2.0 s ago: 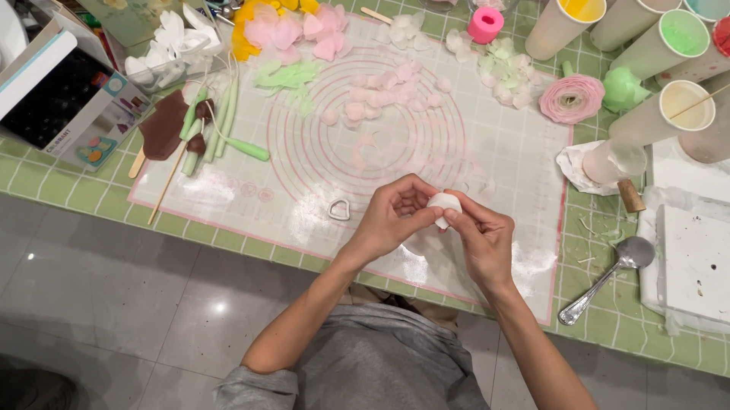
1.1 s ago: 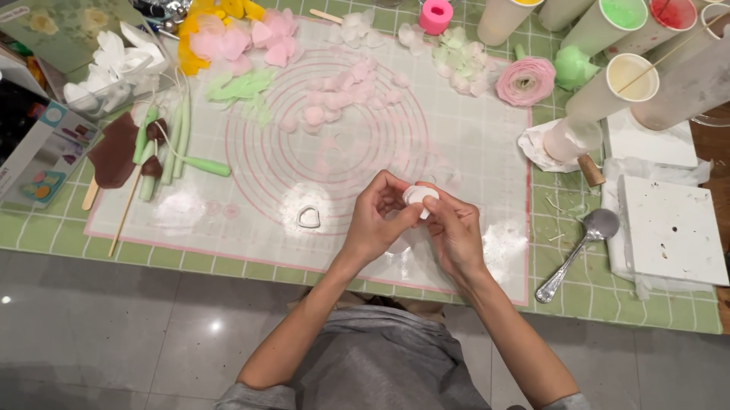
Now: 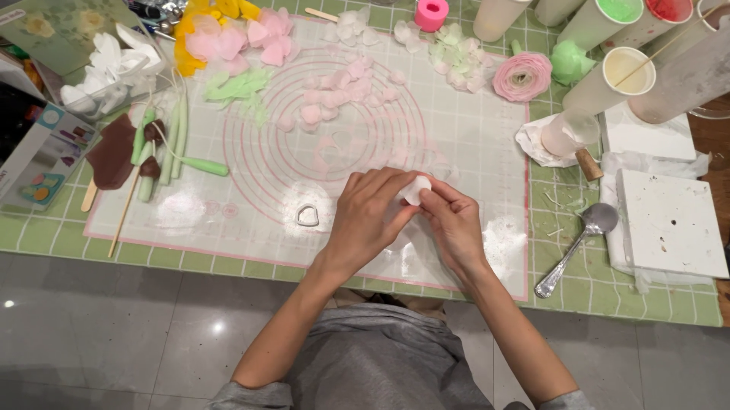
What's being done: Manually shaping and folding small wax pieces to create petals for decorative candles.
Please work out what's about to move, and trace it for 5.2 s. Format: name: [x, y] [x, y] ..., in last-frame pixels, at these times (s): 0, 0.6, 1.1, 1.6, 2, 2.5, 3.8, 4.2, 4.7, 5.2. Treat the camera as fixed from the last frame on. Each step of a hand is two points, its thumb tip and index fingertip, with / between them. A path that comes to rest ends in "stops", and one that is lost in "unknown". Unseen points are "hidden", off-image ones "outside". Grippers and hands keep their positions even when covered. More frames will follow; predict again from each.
white petal mold half (domed): [415, 189] [303, 170] [268, 173] stops
white petal mold half (cupped): [420, 192] [416, 197] [417, 195] [439, 183] [469, 180] [390, 196] [284, 177] [269, 169] [277, 176] [282, 185]
heart-shaped metal cutter: [308, 215] [308, 215] [308, 215] [308, 215] [308, 215] [308, 215] [297, 209] [288, 196] [287, 197] hidden
thin pale pink wax petal: hidden [415, 196] [408, 198] [340, 157] hidden hidden hidden hidden hidden hidden
left hand: [416, 213]/[414, 175] [318, 185]/[298, 163] [392, 200]/[388, 180] [366, 153]/[362, 151] [326, 95]/[318, 82] [385, 216]/[386, 181] [291, 187]/[279, 165] [278, 181]/[264, 157] [285, 187]/[274, 165] [280, 195]/[281, 171]
right hand: [424, 192]/[415, 175] [427, 197]/[407, 177] [431, 193]/[407, 185] [451, 184]/[434, 173] [489, 178]/[469, 164] [412, 191]/[395, 182] [308, 224]/[305, 215] [298, 212]/[296, 204] [298, 209]/[296, 202] [295, 214]/[292, 208]

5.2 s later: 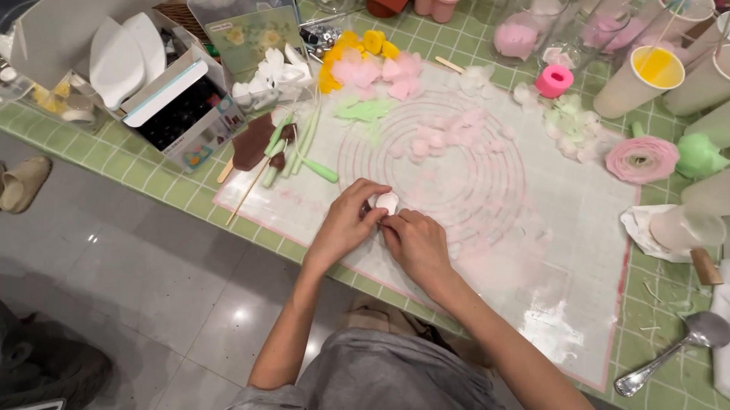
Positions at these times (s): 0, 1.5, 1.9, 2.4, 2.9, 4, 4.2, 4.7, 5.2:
white petal mold half (cupped): [387, 203] [471, 229] [544, 285] [505, 274] hidden hidden hidden hidden hidden
heart-shaped metal cutter: hidden [384, 212] [438, 261] [465, 261] [468, 263] [475, 263] [476, 267] [475, 263] [469, 268]
left hand: [383, 211]/[389, 190] [395, 225]/[393, 200] [443, 268]/[448, 230] [461, 276]/[473, 240] [465, 271]/[465, 253] [474, 275]/[477, 256] [474, 277]/[475, 262] [475, 272]/[478, 254] [470, 273]/[473, 256]
right hand: [387, 231]/[386, 225] [479, 214]/[462, 201] [517, 271]/[515, 256] [474, 273]/[475, 252] [473, 276]/[477, 268] [484, 284]/[484, 248] stops

